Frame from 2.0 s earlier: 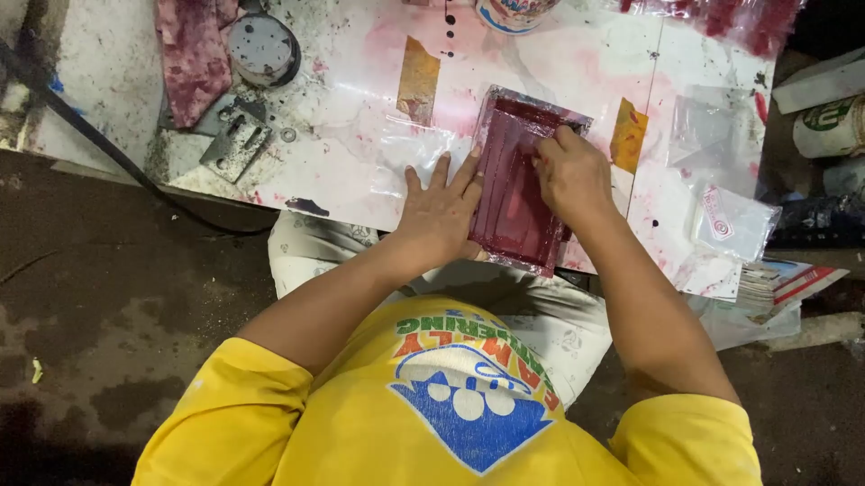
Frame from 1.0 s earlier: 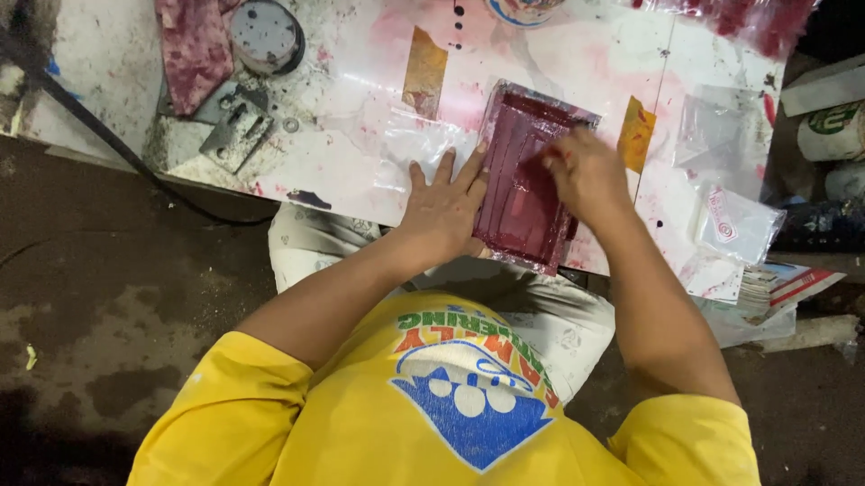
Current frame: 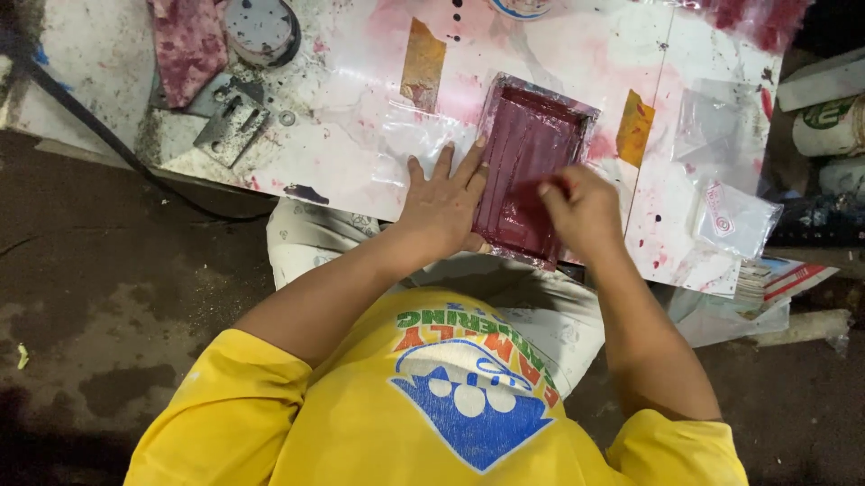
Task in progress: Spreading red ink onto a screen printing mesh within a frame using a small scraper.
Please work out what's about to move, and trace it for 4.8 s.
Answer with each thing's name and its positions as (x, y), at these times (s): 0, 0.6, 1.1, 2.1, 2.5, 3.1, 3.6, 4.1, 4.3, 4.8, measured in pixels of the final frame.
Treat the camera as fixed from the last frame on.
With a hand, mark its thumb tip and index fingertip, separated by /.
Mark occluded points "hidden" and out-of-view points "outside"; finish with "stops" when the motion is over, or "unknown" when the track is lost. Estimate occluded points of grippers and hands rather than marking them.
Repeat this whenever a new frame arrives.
small red ink-covered scraper: (541, 198) (559, 126) (555, 115) (576, 141) (556, 125) (548, 120) (526, 236) (572, 147) (561, 122) (559, 119)
right hand: (542, 191)/(549, 186) (554, 130)/(564, 122) (562, 116)/(568, 100) (574, 140)/(580, 128) (547, 134)/(561, 123) (553, 124)/(552, 120) (524, 238)/(529, 234) (581, 141)/(589, 134) (568, 116)/(575, 111) (566, 116)/(572, 113)

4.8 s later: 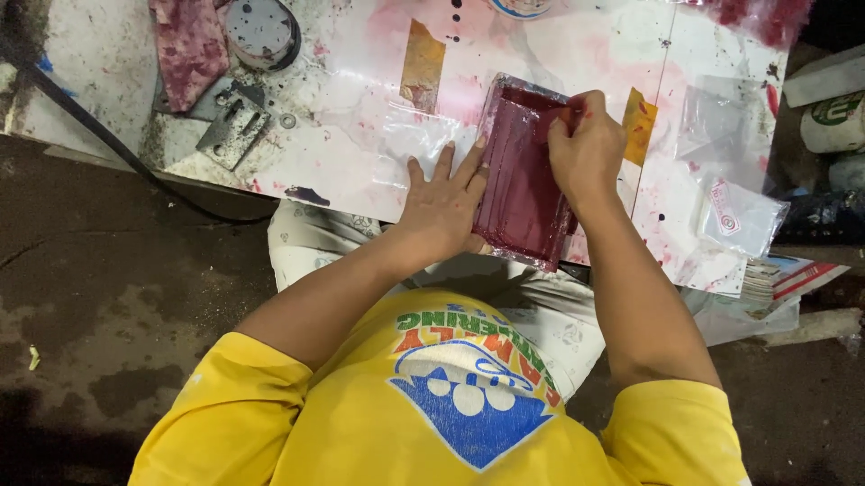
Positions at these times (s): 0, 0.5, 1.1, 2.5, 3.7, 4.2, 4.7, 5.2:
small red ink-covered scraper: (560, 119) (553, 112) (523, 234) (563, 122) (531, 103) (529, 104) (524, 108) (511, 236)
left hand: (489, 253)/(485, 170) (489, 253)/(484, 169) (485, 250)/(485, 171) (483, 252)/(483, 164) (478, 230)/(481, 133) (469, 235)/(484, 130) (467, 235)/(487, 134) (467, 239)/(484, 139)
right hand: (567, 115)/(572, 112) (559, 110)/(556, 107) (519, 243)/(530, 243) (557, 129)/(566, 111) (542, 111)/(541, 109) (535, 111)/(534, 105) (532, 110)/(531, 107) (512, 249)/(512, 244)

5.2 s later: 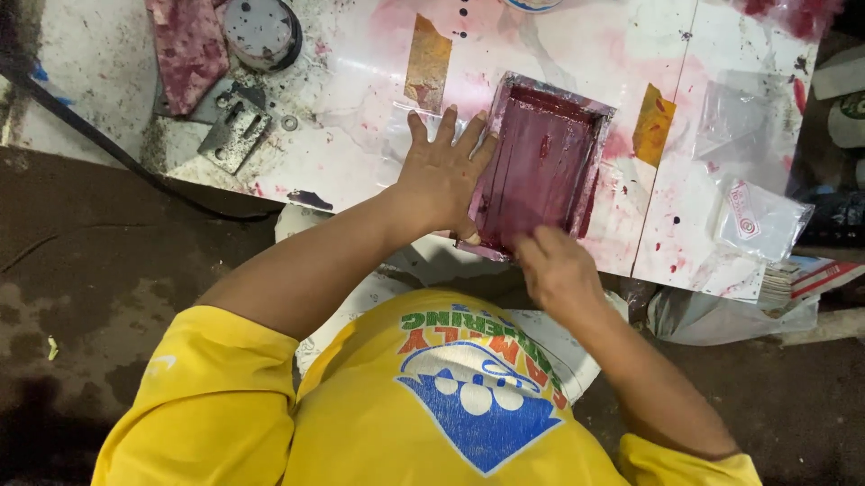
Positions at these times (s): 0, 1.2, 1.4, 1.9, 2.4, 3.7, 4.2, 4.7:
small red ink-covered scraper: (518, 240) (573, 125) (574, 126) (533, 96) (493, 212) (564, 114) (544, 105) (522, 232)
left hand: (472, 244)/(491, 141) (471, 244)/(491, 143) (470, 245)/(491, 142) (472, 243)/(492, 137) (471, 242)/(489, 140) (473, 245)/(488, 141) (484, 266)/(484, 169) (479, 259)/(486, 173)
right hand: (519, 254)/(519, 248) (566, 134)/(577, 129) (566, 138)/(576, 130) (543, 95)/(541, 94) (501, 223)/(502, 222) (570, 117)/(573, 102) (556, 111)/(550, 105) (530, 237)/(527, 237)

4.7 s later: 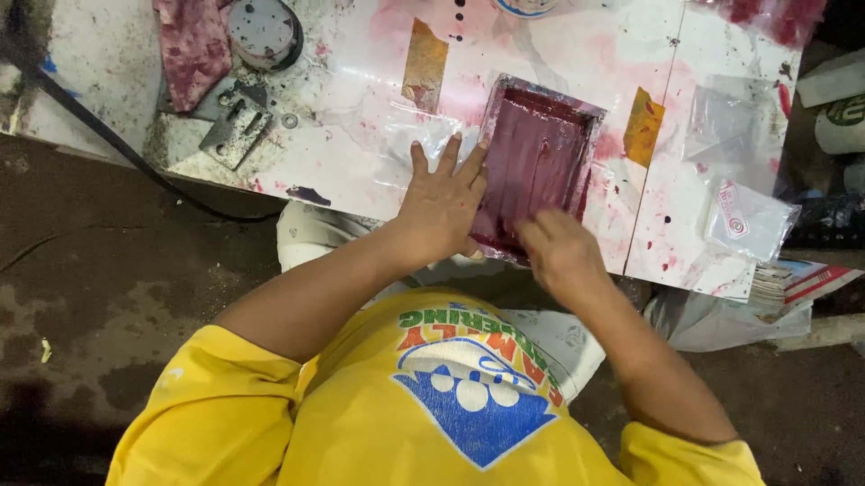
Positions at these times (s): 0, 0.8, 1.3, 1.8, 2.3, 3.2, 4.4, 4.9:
small red ink-covered scraper: (518, 229) (560, 129) (560, 123) (559, 123) (551, 135) (533, 214) (558, 127) (562, 110)
right hand: (525, 234)/(522, 234) (563, 130)/(574, 119) (569, 124)/(577, 102) (565, 127)/(561, 116) (562, 135)/(557, 139) (528, 234)/(530, 228) (554, 136)/(561, 124) (571, 117)/(572, 114)

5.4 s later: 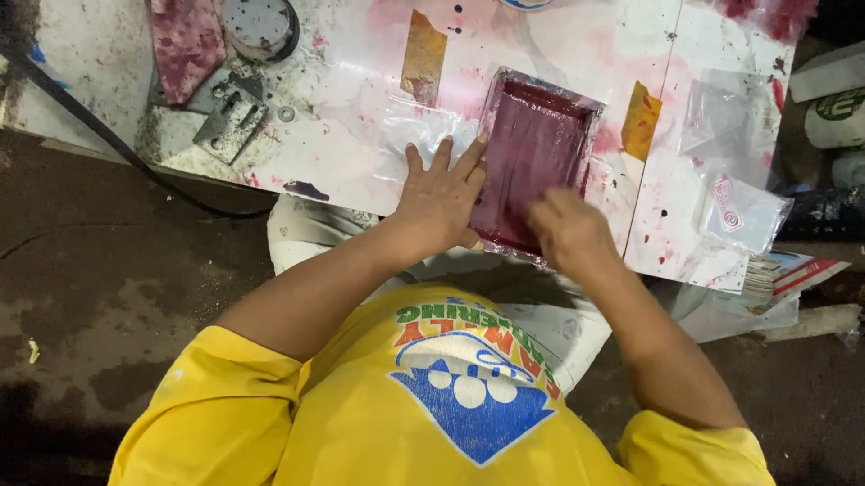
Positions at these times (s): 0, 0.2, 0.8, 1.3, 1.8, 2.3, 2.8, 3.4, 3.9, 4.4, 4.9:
small red ink-covered scraper: (528, 216) (532, 236) (561, 124) (556, 115) (555, 119) (553, 100) (517, 235) (568, 128) (552, 131) (530, 221) (560, 123)
right hand: (533, 217)/(540, 223) (528, 241)/(539, 245) (564, 123)/(577, 109) (550, 122)/(558, 111) (544, 129)/(560, 119) (561, 101)/(561, 96) (517, 242)/(525, 248) (573, 128)/(580, 122) (551, 132)/(557, 133) (533, 216)/(537, 206) (557, 121)/(568, 109)

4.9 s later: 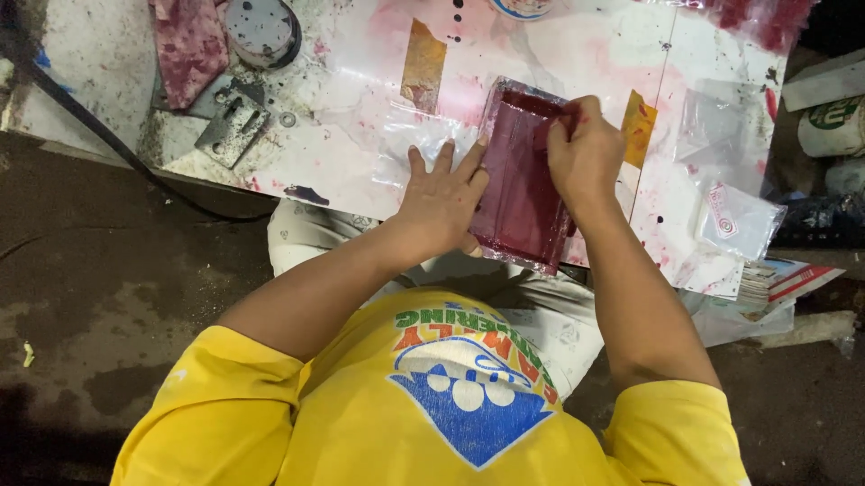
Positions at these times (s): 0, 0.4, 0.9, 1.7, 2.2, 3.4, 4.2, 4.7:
small red ink-covered scraper: (558, 130) (552, 122) (553, 124) (534, 168) (522, 233) (560, 122) (552, 109) (518, 251)
right hand: (556, 127)/(567, 115) (549, 129)/(558, 119) (548, 132)/(557, 122) (537, 166)/(543, 171) (518, 243)/(527, 237) (553, 130)/(564, 123) (557, 104)/(559, 108) (522, 253)/(521, 252)

